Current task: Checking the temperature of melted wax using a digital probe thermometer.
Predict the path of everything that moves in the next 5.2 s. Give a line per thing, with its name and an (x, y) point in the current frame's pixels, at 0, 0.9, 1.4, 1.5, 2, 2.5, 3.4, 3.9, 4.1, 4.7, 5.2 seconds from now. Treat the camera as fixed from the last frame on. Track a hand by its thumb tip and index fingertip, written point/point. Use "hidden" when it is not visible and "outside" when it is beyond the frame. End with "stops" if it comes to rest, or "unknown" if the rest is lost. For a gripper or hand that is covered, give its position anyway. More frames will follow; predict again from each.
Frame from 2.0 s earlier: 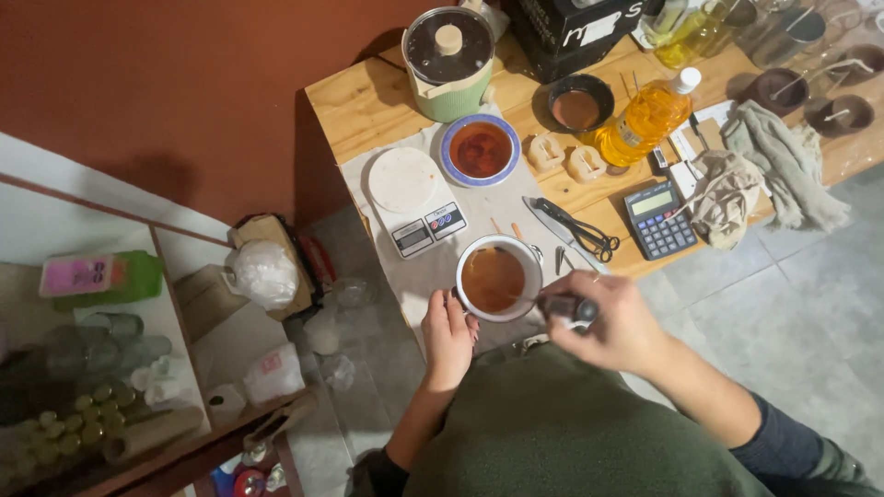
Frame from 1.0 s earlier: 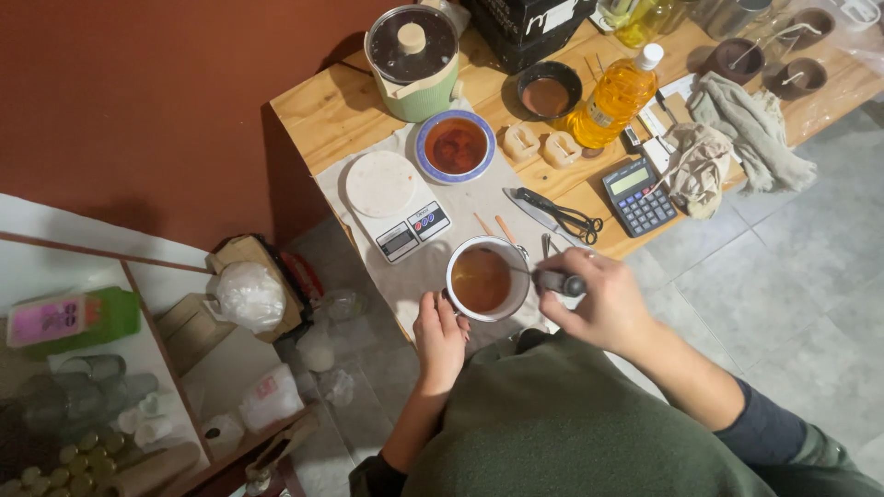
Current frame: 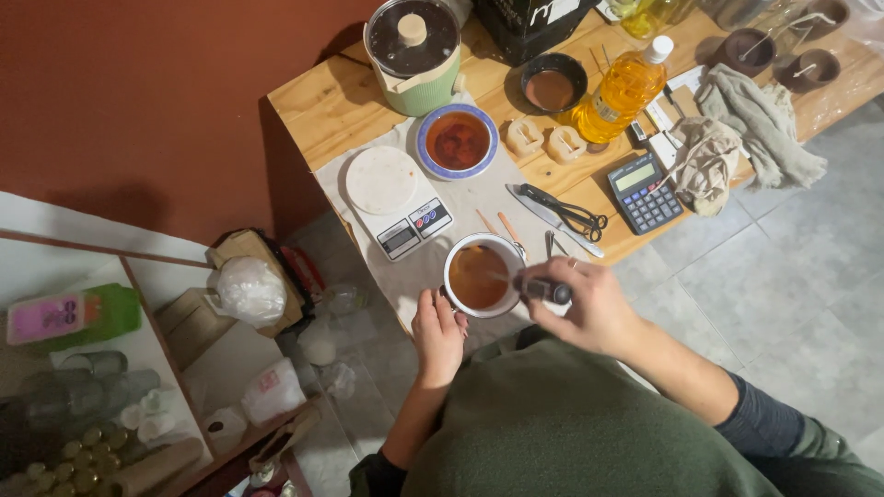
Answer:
black digital probe thermometer: (541, 289) (548, 295) (541, 295) (555, 283) (550, 298) (545, 301) (556, 298) (557, 307) (562, 302) (571, 296) (572, 295)
right hand: (531, 305)/(526, 279) (539, 309)/(533, 290) (533, 311)/(525, 289) (544, 298)/(542, 274) (541, 312)/(534, 291) (537, 317)/(526, 293) (547, 309)/(541, 291) (549, 320)/(543, 295) (552, 313)/(547, 290) (560, 309)/(556, 285) (561, 309)/(560, 283)

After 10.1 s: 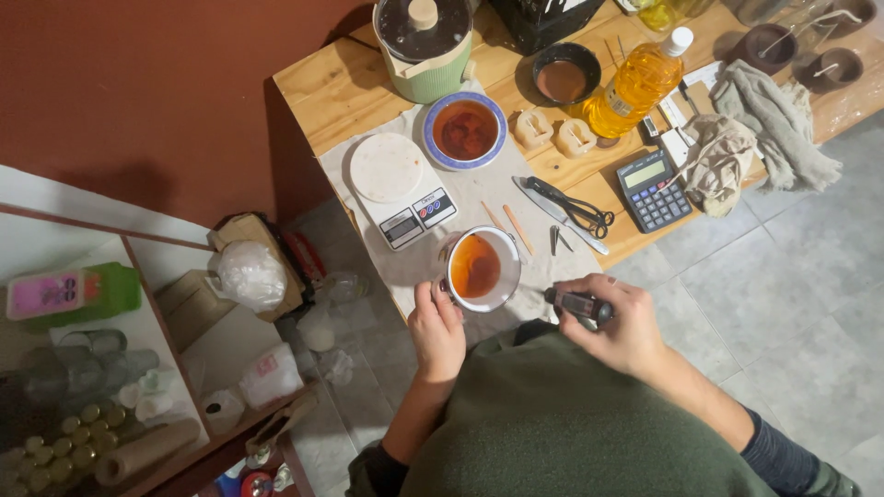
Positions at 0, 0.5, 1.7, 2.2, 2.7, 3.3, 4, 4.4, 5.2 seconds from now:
white enamel mug of melted wax: (482, 269) (483, 268) (499, 266) stops
black digital probe thermometer: (577, 304) (577, 308) (601, 284) (599, 289) stops
left hand: (442, 289)/(444, 289) (444, 290)/(444, 289) (461, 294)/(464, 294) stops
right hand: (567, 315)/(564, 289) (567, 319)/(563, 293) (591, 297)/(586, 275) (588, 300)/(583, 277) stops

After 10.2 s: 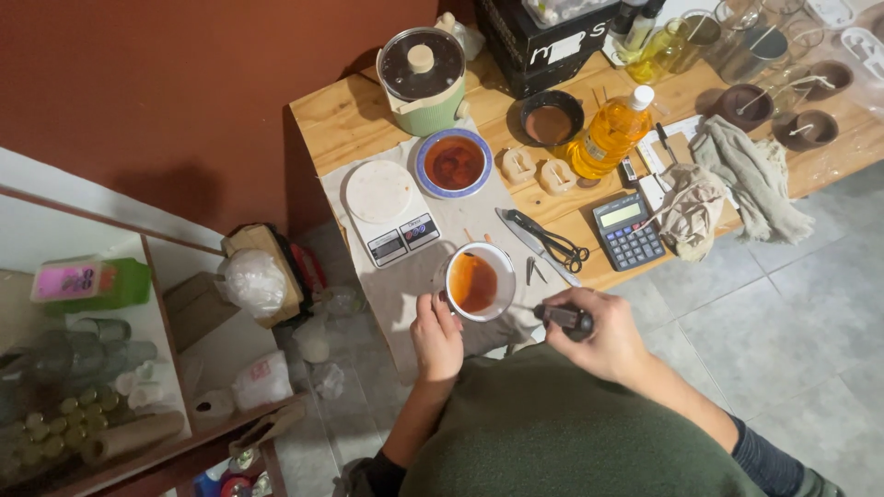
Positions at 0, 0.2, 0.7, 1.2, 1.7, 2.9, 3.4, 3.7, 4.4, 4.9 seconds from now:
black digital probe thermometer: (564, 318) (565, 313) (562, 304) (567, 308) (571, 300) (569, 302) (565, 303) (565, 306) (564, 312) (560, 314)

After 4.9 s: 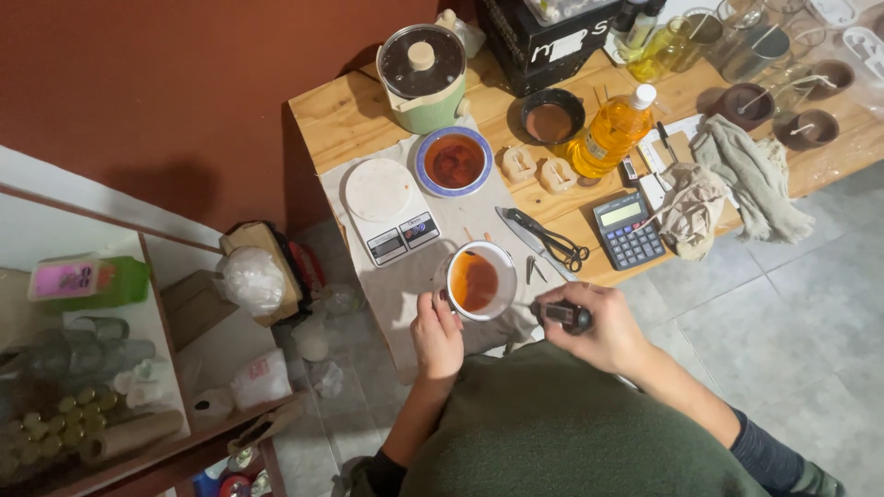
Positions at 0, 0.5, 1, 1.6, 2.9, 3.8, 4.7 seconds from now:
white enamel mug of melted wax: (481, 282) (479, 281) (480, 282) (479, 280) (479, 284) (467, 291) (463, 297)
black digital probe thermometer: (561, 313) (559, 315) (562, 316) (562, 324) (557, 316) (535, 329) (519, 341)
left hand: (442, 299)/(445, 303) (441, 300)/(444, 302) (442, 301)/(442, 301) (442, 301)/(442, 301) (439, 301)/(443, 306) (428, 307)/(430, 307) (424, 308)/(427, 313)
right hand: (551, 327)/(544, 301) (549, 326)/(540, 303) (551, 327)/(543, 303) (552, 336)/(547, 313) (549, 328)/(543, 302) (524, 340)/(520, 320) (508, 353)/(507, 328)

